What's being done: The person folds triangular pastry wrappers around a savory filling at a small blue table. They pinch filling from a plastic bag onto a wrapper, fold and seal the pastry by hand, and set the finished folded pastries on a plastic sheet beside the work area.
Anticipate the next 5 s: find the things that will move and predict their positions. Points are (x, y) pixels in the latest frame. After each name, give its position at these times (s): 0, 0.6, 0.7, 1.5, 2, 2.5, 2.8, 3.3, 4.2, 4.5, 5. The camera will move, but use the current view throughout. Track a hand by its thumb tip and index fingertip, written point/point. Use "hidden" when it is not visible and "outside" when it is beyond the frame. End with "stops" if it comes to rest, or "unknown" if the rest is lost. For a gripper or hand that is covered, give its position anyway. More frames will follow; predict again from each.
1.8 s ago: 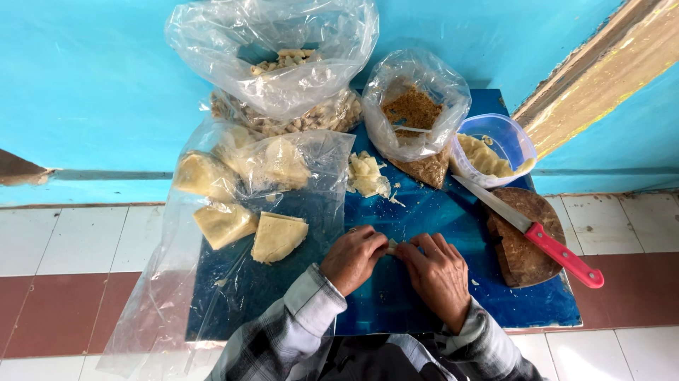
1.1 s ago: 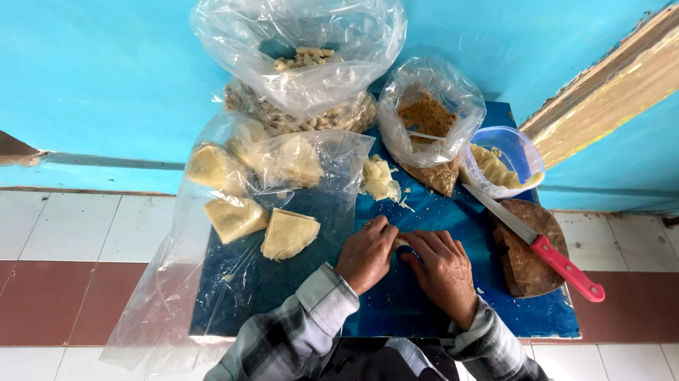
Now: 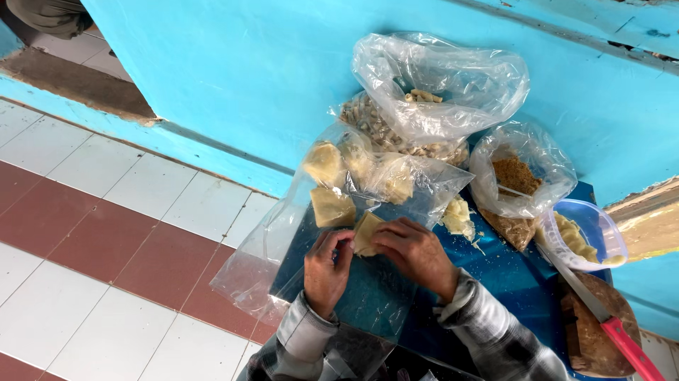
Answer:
triangular pastry wrapper: (368, 234) (370, 235) (371, 233) (422, 266) (478, 278) (481, 300) (475, 272) (466, 291) stops
left hand: (349, 243)/(351, 234) (357, 246)/(355, 236) (365, 254)/(364, 242) (421, 284)/(414, 239) (483, 296)/(504, 267) (492, 309)/(494, 290) (477, 275)/(482, 271) (461, 300)/(462, 297) (450, 294)/(452, 290) (448, 291)/(452, 288) (445, 290)/(447, 288)
right hand: (379, 253)/(375, 238) (375, 232)/(377, 230) (373, 228)/(376, 226) (429, 250)/(412, 245) (512, 298)/(514, 290) (510, 296)/(507, 288) (515, 282)/(514, 270) (509, 320)/(500, 303) (500, 310)/(501, 296) (571, 262)/(586, 255) (544, 277)/(533, 258)

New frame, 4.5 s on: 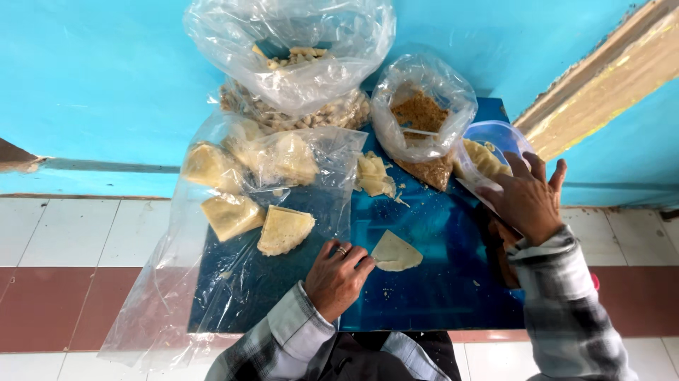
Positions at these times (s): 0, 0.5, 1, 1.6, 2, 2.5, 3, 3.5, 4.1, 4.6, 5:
right hand: (482, 193)/(495, 181) (455, 220)/(441, 204) (390, 298)/(382, 251) (393, 297)/(389, 265) (390, 290)/(387, 253) (415, 260)/(413, 234) (417, 272)/(410, 263) (426, 256)/(391, 234) (475, 187)/(485, 179) (424, 230)/(396, 211) (426, 238)/(397, 222)

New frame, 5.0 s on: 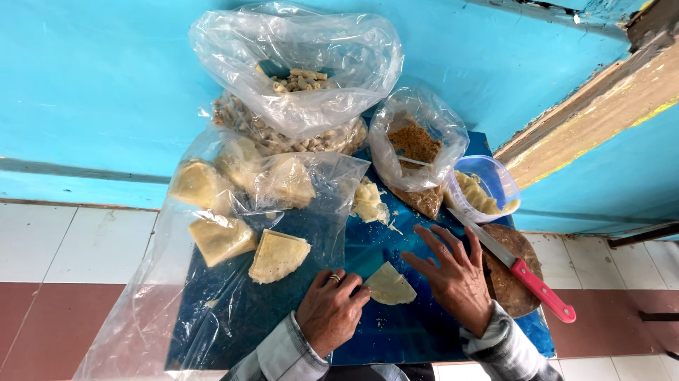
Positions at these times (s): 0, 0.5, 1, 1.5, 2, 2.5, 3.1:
triangular pastry wrapper: (389, 286) (391, 284) (397, 289) (392, 288) (393, 289) (403, 292) (403, 289)
small white plastic spoon: (415, 162) (415, 162) (415, 162) (405, 139) (409, 140) (443, 202) (416, 291)
left hand: (361, 307)/(366, 295) (362, 306)/(368, 293) (368, 305)/(371, 297) (364, 301)/(366, 294) (363, 301)/(364, 295) (373, 298)/(376, 288) (397, 305)/(401, 255)
right hand: (427, 271)/(401, 255) (397, 327)/(390, 293) (451, 200)/(452, 181) (411, 140)/(413, 137) (414, 134)/(407, 136) (456, 212)/(448, 210) (434, 298)/(427, 288)

